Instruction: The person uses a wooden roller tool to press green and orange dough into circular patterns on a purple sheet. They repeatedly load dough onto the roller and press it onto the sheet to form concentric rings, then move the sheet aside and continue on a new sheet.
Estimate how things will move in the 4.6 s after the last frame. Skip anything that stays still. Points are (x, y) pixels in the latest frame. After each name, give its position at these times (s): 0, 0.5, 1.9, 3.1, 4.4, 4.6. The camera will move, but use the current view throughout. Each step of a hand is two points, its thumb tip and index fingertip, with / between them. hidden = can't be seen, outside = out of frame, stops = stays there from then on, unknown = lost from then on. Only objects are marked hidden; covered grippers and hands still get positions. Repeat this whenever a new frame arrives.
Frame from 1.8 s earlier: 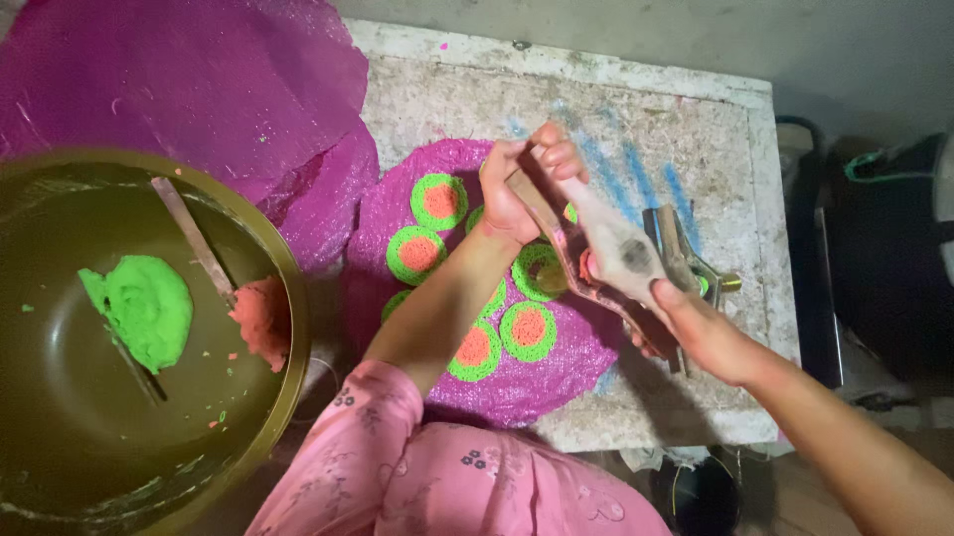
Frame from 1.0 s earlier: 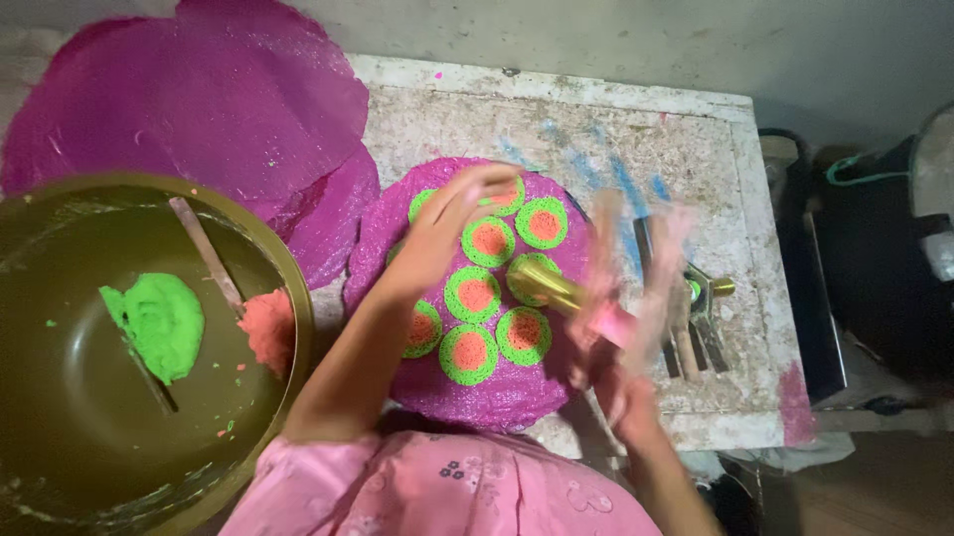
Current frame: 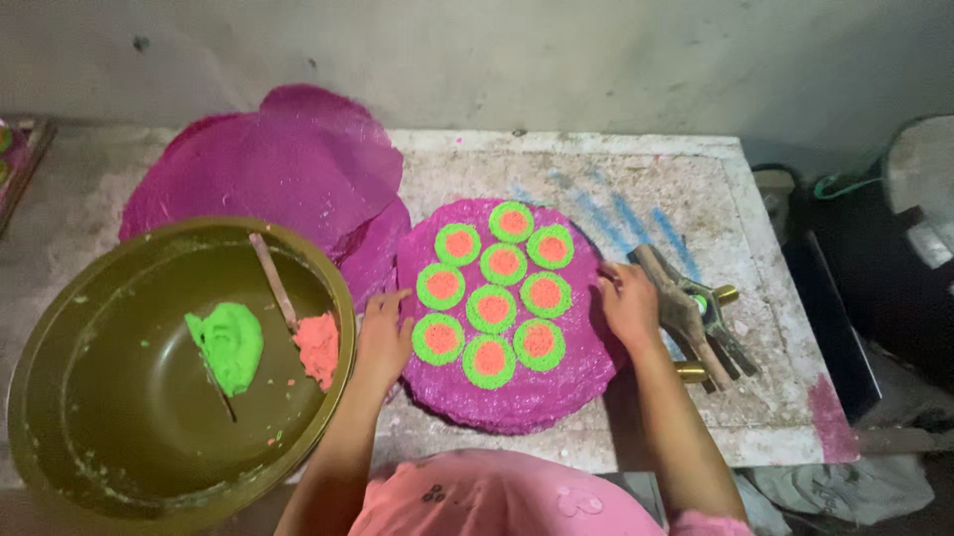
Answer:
wooden press for green dough: (689, 313) (689, 313) (689, 313) (738, 328) (519, 334) (495, 318)
purple sheet with ten green-orange rounds: (501, 310) (500, 310) (706, 180) (693, 198) stops
round purple sheet: hidden hidden (527, 273) (507, 296) stops
left hand: (414, 313)/(411, 280) (411, 332)/(407, 293) (636, 171)/(650, 142) (443, 365)/(445, 355) (372, 258)/(422, 250) (365, 258)/(394, 265)
right hand: (592, 268)/(597, 249) (580, 246)/(587, 240) (775, 183)/(808, 152) (729, 405)/(715, 380) (567, 338)/(563, 383) (536, 317)/(566, 368)

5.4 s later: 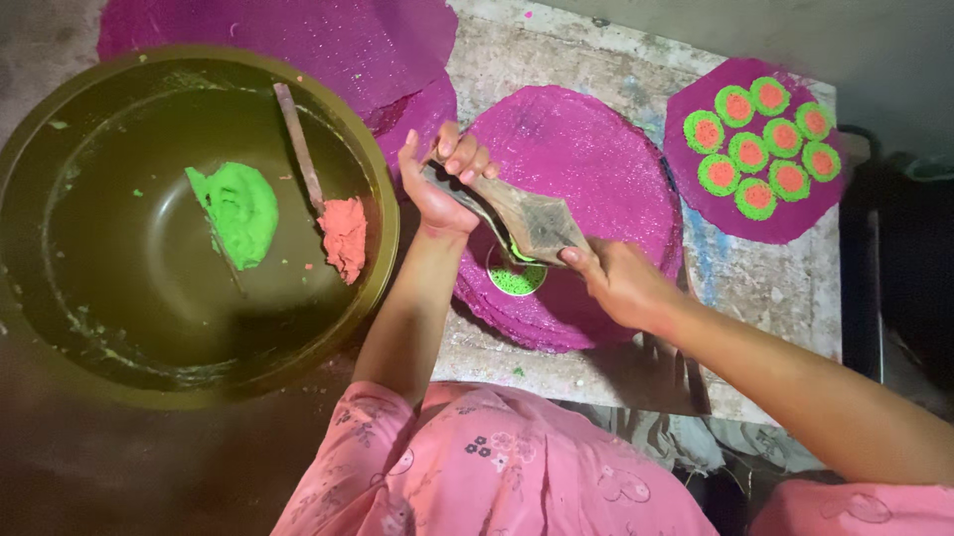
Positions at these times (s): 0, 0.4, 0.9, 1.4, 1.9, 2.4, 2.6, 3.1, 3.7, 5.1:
wooden press for green dough: (534, 228) (583, 256) (754, 283) (585, 309) outside (26, 377) (31, 301) outside outside (60, 271)
thin white ring: (516, 268) (516, 268) (523, 251) (492, 202) stops
flat spatula for green dough: (222, 249) (222, 249) (222, 249) (222, 249) (222, 249) (222, 249) (222, 249) (240, 191) (245, 177) (141, 280)
left hand: (407, 122)/(438, 148) (469, 172)/(517, 175) (527, 285)/(509, 196) (535, 345)/(554, 249) (311, 452)/(324, 426) (82, 393)/(148, 346) (165, 327)/(189, 305) (56, 262)/outside (48, 264)/outside (151, 288)/(134, 250)
right hand: (568, 249)/(582, 272) (657, 265)/(657, 319) (782, 341)/(689, 323) (613, 365)/(616, 335) (385, 494)/(420, 430) (252, 256)/(217, 233) (171, 163)/(102, 114) (241, 216)/(233, 186) (247, 175)/(264, 171) (167, 282)/(113, 262)

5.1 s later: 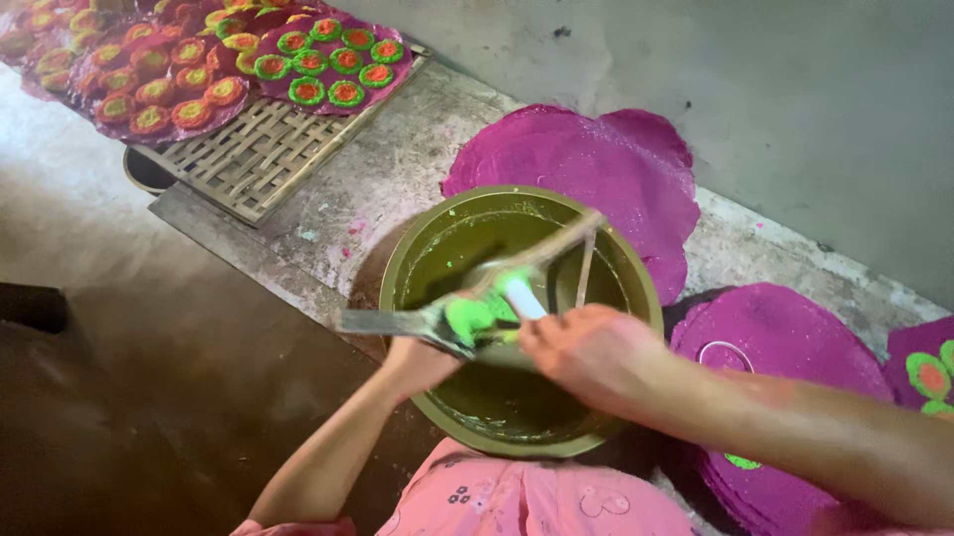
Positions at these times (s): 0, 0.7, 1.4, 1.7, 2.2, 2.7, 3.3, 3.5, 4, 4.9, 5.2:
wooden press for green dough: (465, 313) (446, 289) (412, 271) (416, 254) (388, 227) (547, 315) (531, 407) (538, 407) (703, 374) outside outside
round purple sheet: (783, 399) (783, 399) (783, 399) (783, 399) (783, 399) (783, 399) (783, 399) (783, 399) (783, 399) (808, 422) (822, 414)
thin white ring: (726, 365) (726, 365) (726, 365) (726, 365) (726, 365) (726, 365) (726, 365) (726, 365) (726, 365) (726, 365) (745, 436)
flat spatula for green dough: (504, 337) (497, 305) (475, 266) (457, 313) (480, 295) (493, 303) (509, 313) stops
left hand: (480, 340)/(479, 309) (454, 302)/(444, 253) (439, 277)/(412, 237) (438, 271)/(405, 237) (408, 243)/(376, 204) (520, 371)/(551, 338) (523, 424)/(520, 374) (533, 418)/(537, 377) (634, 374)/(637, 307) (723, 465)/(732, 415) (727, 479)/(745, 463)
right hand: (557, 350)/(531, 324) (583, 350)/(555, 298) (566, 342)/(534, 272) (516, 337)/(492, 308) (532, 326)/(515, 306) (642, 255)/(596, 191) (598, 452)/(590, 421) (587, 435)/(585, 387) (778, 515)/(688, 424) outside outside

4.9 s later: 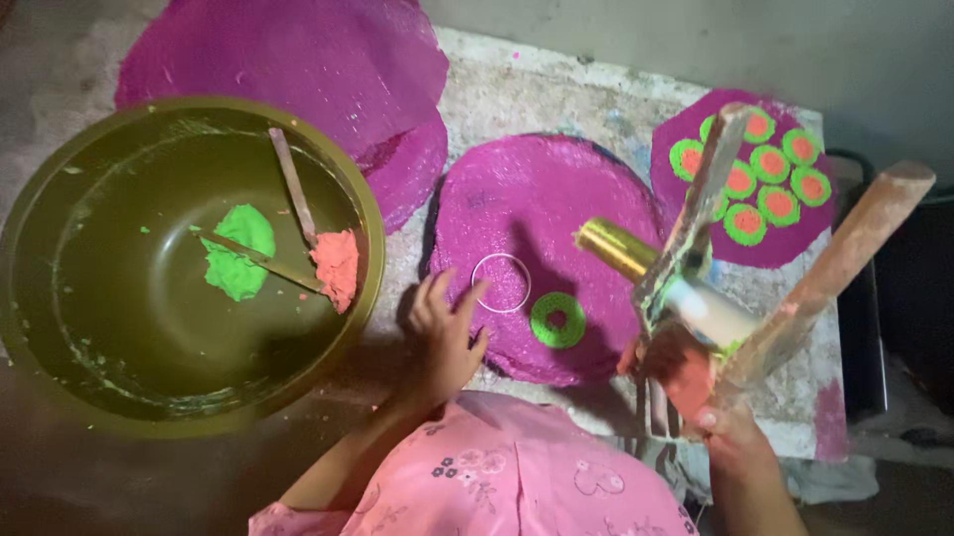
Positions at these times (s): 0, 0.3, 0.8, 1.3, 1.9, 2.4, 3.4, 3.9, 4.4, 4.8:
wooden press for green dough: (708, 313) (690, 310) (567, 310) (578, 277) (524, 274) (524, 251) (718, 314) (708, 303) (643, 290) (557, 254)
thin white ring: (501, 283) (508, 292) (502, 288) (502, 288) (502, 288) (502, 288) (513, 271) (500, 250) stops
left hand: (487, 330)/(476, 282) (498, 340)/(509, 319) (410, 183)/(507, 155) (464, 211)/(479, 177) (416, 191)/(427, 192) (424, 157)/(438, 162) (514, 316)/(502, 230) (458, 265)/(464, 224) (507, 276)/(493, 228) (432, 159)/(467, 173)
right hand: (699, 414)/(646, 344) (684, 410)/(636, 338) (652, 373)/(587, 366) (654, 300)/(612, 322) (578, 290)/(578, 351) (569, 277)/(584, 316) (788, 379)/(669, 339) (772, 366)/(657, 342) (705, 337)/(621, 335) (615, 262)/(605, 311)

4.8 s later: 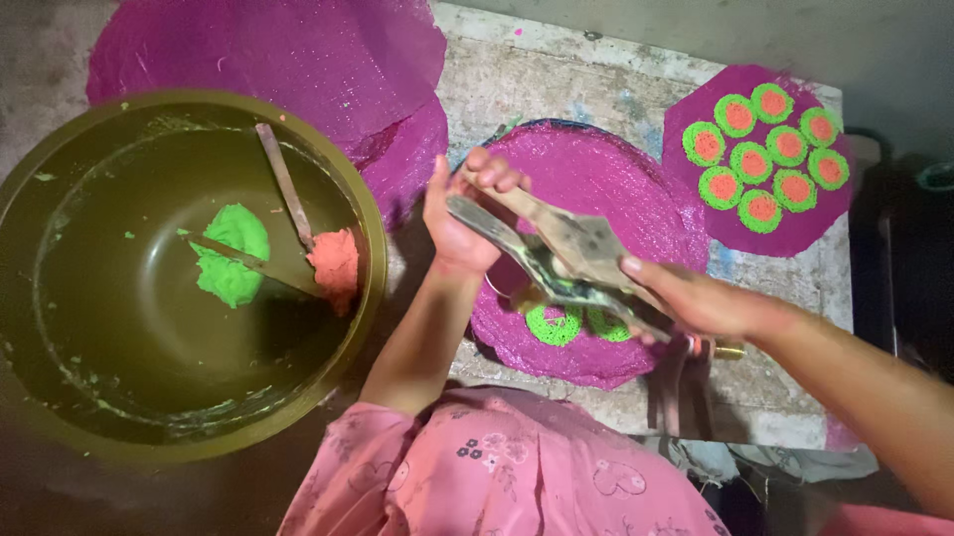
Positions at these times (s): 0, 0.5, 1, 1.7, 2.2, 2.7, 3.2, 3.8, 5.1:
wooden press for green dough: (569, 256) (543, 245) (512, 239) (733, 255) (741, 277) (692, 274) (536, 231) (528, 217) (758, 282)
thin white ring: (511, 271) (511, 271) (511, 271) (515, 264) (510, 212) (507, 252) (506, 254) (506, 254) (521, 221)
left hand: (435, 157)/(473, 173) (433, 166)/(449, 181) (404, 153)/(425, 174) (520, 306)/(518, 213) (469, 234)/(430, 169) (492, 297)/(505, 256) (414, 136)/(440, 155) (423, 136)/(434, 161) (520, 257)/(515, 169)
right hand: (630, 263)/(619, 311) (594, 256)/(605, 288) (562, 256)/(571, 283) (795, 306)/(698, 311) (800, 334)/(699, 328) (749, 315)/(664, 326) (588, 234)/(607, 277) (575, 227)/(593, 238) (774, 347)/(691, 340)

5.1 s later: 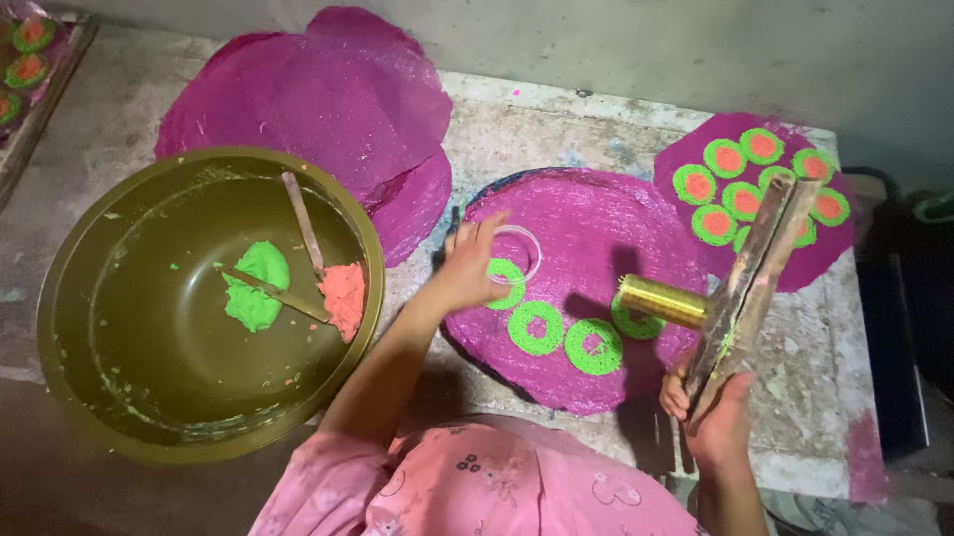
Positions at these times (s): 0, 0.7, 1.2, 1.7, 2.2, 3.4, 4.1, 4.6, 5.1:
wooden press for green dough: (736, 310) (441, 482) (245, 496) (128, 334) (62, 357) (98, 347) (143, 338) (91, 333) (68, 326)
thin white ring: (511, 255) (523, 230) (523, 230) (523, 230) (523, 230) (523, 230) (523, 230) hidden hidden
flat spatula for green dough: (276, 293) (276, 293) (276, 293) (276, 293) (255, 240) (230, 318) (151, 365) (106, 319) (37, 298)
left hand: (510, 288)/(504, 208) (429, 471)/(462, 448) (200, 456)/(229, 452) (154, 376)/(173, 345) (95, 355)/(42, 325) (112, 361)/(61, 299) (161, 352)/(151, 309) (130, 341)/(88, 289) (99, 321)/(34, 271)
right hand: (756, 374)/(678, 369) (518, 526)/(520, 425) outside/(359, 487) (192, 276)/(175, 240) (290, 250)/(294, 234) (252, 296)/(289, 309) (188, 360)/(161, 340) (175, 288)/(158, 280) (167, 281)/(136, 267)

